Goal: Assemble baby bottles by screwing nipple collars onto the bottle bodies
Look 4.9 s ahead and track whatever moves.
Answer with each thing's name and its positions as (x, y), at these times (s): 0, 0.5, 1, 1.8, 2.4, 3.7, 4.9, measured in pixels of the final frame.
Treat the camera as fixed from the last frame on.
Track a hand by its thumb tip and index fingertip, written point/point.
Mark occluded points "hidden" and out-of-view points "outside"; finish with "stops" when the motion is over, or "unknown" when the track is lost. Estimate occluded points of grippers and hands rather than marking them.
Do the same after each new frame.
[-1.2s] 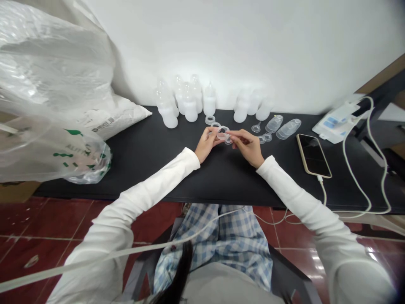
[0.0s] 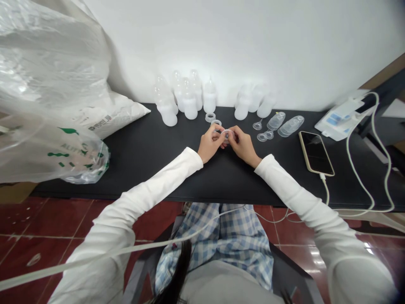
translucent screw collar: (227, 134) (227, 134) (227, 134) (228, 135) (229, 134) (261, 111) (232, 134)
clear silicone nipple: (227, 137) (227, 139) (227, 138) (228, 137) (229, 137) (268, 112) (240, 134)
frosted baby bottle body: (242, 107) (242, 107) (242, 107) (242, 107) (242, 107) (239, 106) (213, 139)
left hand: (230, 131)/(224, 133) (230, 133)/(224, 132) (231, 137)/(223, 133) (231, 139)/(223, 134) (231, 137)/(225, 132) (240, 118)/(235, 104) (217, 127)/(218, 132)
right hand: (226, 132)/(228, 137) (228, 134)/(226, 135) (227, 135)/(224, 135) (226, 137)/(227, 136) (231, 136)/(231, 130) (265, 114)/(269, 109) (231, 144)/(231, 131)

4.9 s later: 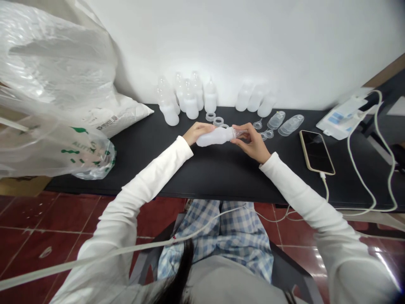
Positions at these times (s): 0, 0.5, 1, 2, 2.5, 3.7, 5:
translucent screw collar: (232, 133) (226, 141) (234, 138) (229, 123) (216, 113) (224, 136) (231, 133)
clear silicone nipple: (239, 133) (234, 142) (235, 134) (236, 122) (221, 109) (229, 135) hidden
frosted baby bottle body: (213, 138) (207, 141) (218, 141) (217, 127) (205, 120) (206, 141) (219, 134)
clear dome cap: (295, 122) (295, 122) (295, 122) (295, 122) (296, 122) (232, 134) (239, 133)
left hand: (217, 126)/(219, 132) (215, 128)/(218, 146) (224, 144)/(227, 135) (215, 131)/(218, 117) (208, 126)/(204, 110) (212, 131)/(215, 146) (223, 141)/(223, 124)
right hand: (231, 143)/(231, 130) (230, 146)/(230, 150) (234, 130)/(235, 137) (248, 121)/(248, 117) (291, 115)/(297, 114) (230, 142)/(233, 141) (234, 118)/(234, 132)

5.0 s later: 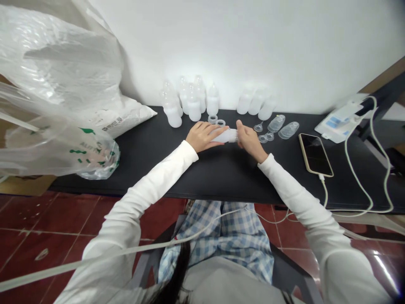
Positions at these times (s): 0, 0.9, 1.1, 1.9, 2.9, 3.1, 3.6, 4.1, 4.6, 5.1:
translucent screw collar: (233, 135) (226, 130) (220, 123) (184, 105) stops
clear silicone nipple: hidden hidden (227, 120) (182, 97) stops
frosted baby bottle body: (221, 136) (215, 132) (208, 126) (186, 117) stops
clear dome cap: (240, 135) (230, 127) (226, 120) (182, 96) stops
clear silicone nipple: (263, 139) (263, 139) (263, 139) (263, 139) (261, 137) (261, 135) (234, 131) (225, 131) stops
frosted baby bottle body: (244, 102) (244, 102) (244, 102) (245, 120) stops
left hand: (224, 143)/(224, 127) (219, 140)/(216, 123) (214, 133)/(207, 120) (191, 123)/(179, 112) (223, 130)/(221, 130) (222, 125)/(220, 132) (224, 128)/(220, 130) (226, 132)/(219, 130) (225, 133)/(220, 133) (228, 135)/(219, 130)
right hand: (236, 120)/(236, 135) (224, 118)/(226, 125) (230, 102)/(230, 111) (243, 108)/(248, 104) (257, 141)/(258, 138) (255, 138)/(255, 135) (227, 131)/(231, 129) (225, 129)/(225, 128) (221, 133)/(226, 136) (226, 134)/(227, 132)

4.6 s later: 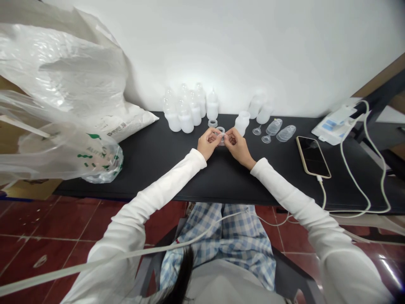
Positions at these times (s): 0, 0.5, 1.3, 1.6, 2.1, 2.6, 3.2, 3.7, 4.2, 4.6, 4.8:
translucent screw collar: (223, 138) (224, 135) (225, 137) (225, 137) (227, 139) (248, 126) (239, 132) (229, 142) (234, 144) (231, 139) (232, 139)
clear silicone nipple: (223, 140) (224, 138) (225, 140) (225, 139) (230, 132) (254, 125) (246, 132) (237, 141) stops
frosted baby bottle body: (242, 122) (242, 122) (242, 122) (242, 122) (242, 122) (242, 122) (226, 138) (212, 146) (218, 145) (218, 140) (219, 141)
left hand: (225, 136)/(220, 137) (227, 139)/(219, 134) (228, 138)/(220, 135) (228, 141)/(220, 135) (229, 140)/(222, 135) (238, 136)/(231, 124) (223, 145)/(229, 127) (215, 138)/(220, 144) (224, 144)/(224, 136) (220, 148)/(223, 129) (222, 148)/(224, 131)
right hand: (221, 137)/(226, 140) (225, 137)/(227, 135) (224, 136)/(229, 137) (224, 137)/(231, 139) (235, 131)/(232, 134) (254, 120)/(250, 125) (244, 131)/(244, 128) (232, 147)/(234, 139) (234, 134)/(237, 149) (229, 148)/(228, 131) (229, 146)/(229, 135)

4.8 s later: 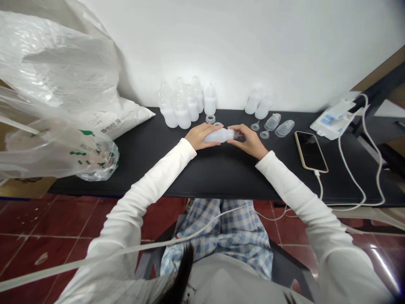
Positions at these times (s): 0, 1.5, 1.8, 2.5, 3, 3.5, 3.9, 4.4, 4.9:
translucent screw collar: (230, 134) (228, 126) (229, 132) (230, 133) (214, 125) (194, 111) stops
clear silicone nipple: (237, 135) (233, 125) (235, 131) (226, 125) (220, 120) (193, 103) stops
frosted baby bottle body: (216, 136) (216, 129) (214, 134) (218, 134) (203, 132) (195, 123) stops
clear dome cap: (287, 127) (242, 124) (238, 130) (226, 125) (219, 121) (193, 102) stops
clear silicone nipple: (255, 127) (255, 127) (255, 127) (255, 127) (255, 127) (255, 127) (251, 126) (246, 124) (241, 123)
left hand: (220, 144)/(222, 126) (219, 135)/(217, 119) (221, 141)/(220, 126) (220, 141)/(222, 126) (208, 139)/(201, 124) (199, 129)/(184, 110) (201, 124)/(190, 115) (202, 131)/(199, 129) (222, 121)/(219, 120)
right hand: (227, 142)/(228, 130) (243, 123)/(243, 118) (234, 135)/(236, 128) unknown

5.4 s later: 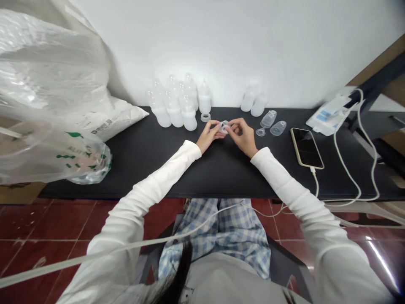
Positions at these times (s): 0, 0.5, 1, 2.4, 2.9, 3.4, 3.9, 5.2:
translucent screw collar: (223, 127) (225, 129) (225, 131) (223, 129) (222, 131) (223, 131) (224, 132) (246, 118)
clear silicone nipple: (227, 127) (225, 131) (225, 133) (223, 133) (222, 132) (223, 133) (224, 136) (254, 117)
left hand: (221, 123)/(219, 125) (221, 124)/(221, 126) (229, 133)/(224, 127) (227, 130)/(221, 126) (224, 133)/(217, 128) (223, 134)/(219, 128) (225, 132)/(218, 130) (231, 121)/(230, 113)
right hand: (225, 128)/(227, 125) (226, 127)/(225, 127) (225, 128)/(229, 125) (225, 128)/(226, 130) (220, 131)/(228, 132) (222, 129)/(228, 132) (221, 130)/(229, 134) (250, 112)/(251, 115)

